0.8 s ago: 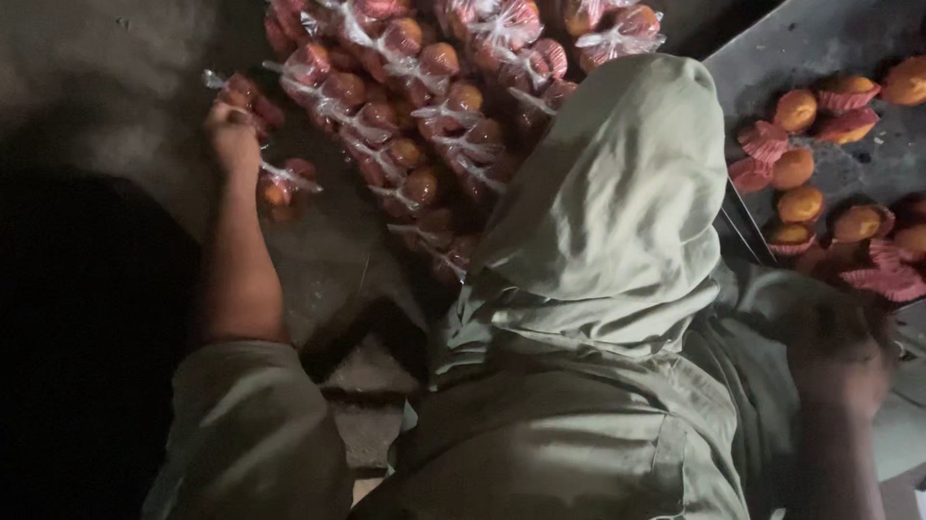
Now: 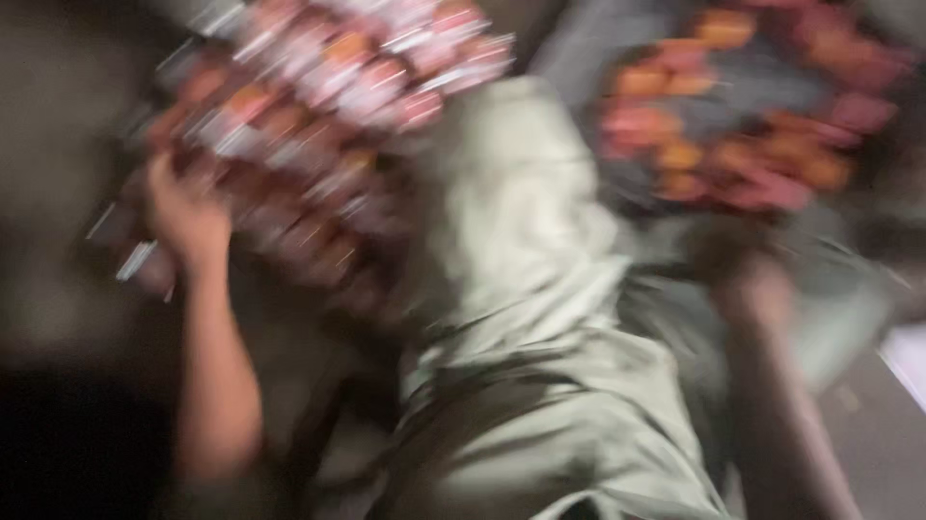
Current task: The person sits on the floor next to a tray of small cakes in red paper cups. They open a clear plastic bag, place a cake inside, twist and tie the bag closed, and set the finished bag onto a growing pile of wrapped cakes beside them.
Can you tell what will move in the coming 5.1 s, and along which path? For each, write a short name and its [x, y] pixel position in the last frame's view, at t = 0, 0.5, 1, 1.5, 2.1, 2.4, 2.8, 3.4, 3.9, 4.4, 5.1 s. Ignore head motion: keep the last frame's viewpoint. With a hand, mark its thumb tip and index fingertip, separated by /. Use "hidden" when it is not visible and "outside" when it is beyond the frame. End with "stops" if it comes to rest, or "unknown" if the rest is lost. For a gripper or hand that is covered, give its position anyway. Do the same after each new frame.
clear plastic bag: hidden hidden outside [727, 173] [595, 35] [617, 60] [646, 170] [690, 179] [650, 177] [641, 179] [698, 211]
left hand: [208, 185]/[175, 157] [509, 173]/[505, 115] [460, 143]/[448, 99] [635, 233]/[659, 207] [576, 87]/[587, 64] [606, 96]/[604, 74] [627, 155]/[629, 144] [637, 125]/[640, 127] [644, 138]/[637, 135] [676, 158]/[660, 157] [668, 220]/[686, 195]
right hand: [715, 251]/[720, 248] [910, 226]/[912, 224] outside [737, 237]/[731, 240] [617, 233]/[617, 216] [573, 209]/[574, 207] [655, 200]/[667, 173] [786, 202]/[775, 207] [725, 197]/[725, 201] [701, 223]/[714, 227] [719, 223]/[736, 204]

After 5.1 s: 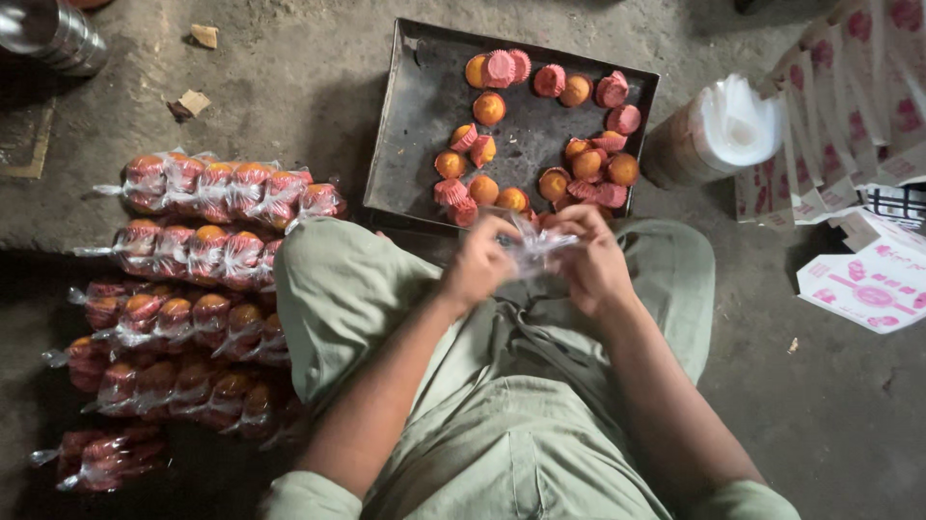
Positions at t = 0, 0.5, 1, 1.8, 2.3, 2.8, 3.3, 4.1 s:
clear plastic bag: [530, 246] [442, 169] [434, 132] [496, 184] [489, 168] [492, 184] [479, 193] [534, 264]
small cake in red paper cup: [463, 137] [463, 137] [506, 170] [488, 248] [492, 232] [516, 240] [513, 244] hidden
small cake in red paper cup: [483, 149] [483, 149] [521, 172] [510, 251] [519, 236] [534, 233] [532, 233] hidden
small cake in red paper cup: [483, 189] [483, 189] [483, 189] [534, 277] [554, 257] [556, 218] [553, 222] [534, 255]
left hand: [511, 262]/[512, 238] [432, 170]/[417, 163] [464, 188]/[445, 169] [488, 226]/[503, 226] [509, 247]/[514, 215] [518, 225]/[534, 206] [510, 226]/[526, 209] [517, 250]/[550, 231]
right hand: [551, 248]/[555, 228] [507, 219]/[493, 199] [496, 169]/[493, 149] [534, 240]/[519, 237] [549, 254]/[548, 238] [544, 235]/[563, 200] [527, 247]/[559, 212] [547, 280]/[532, 243]

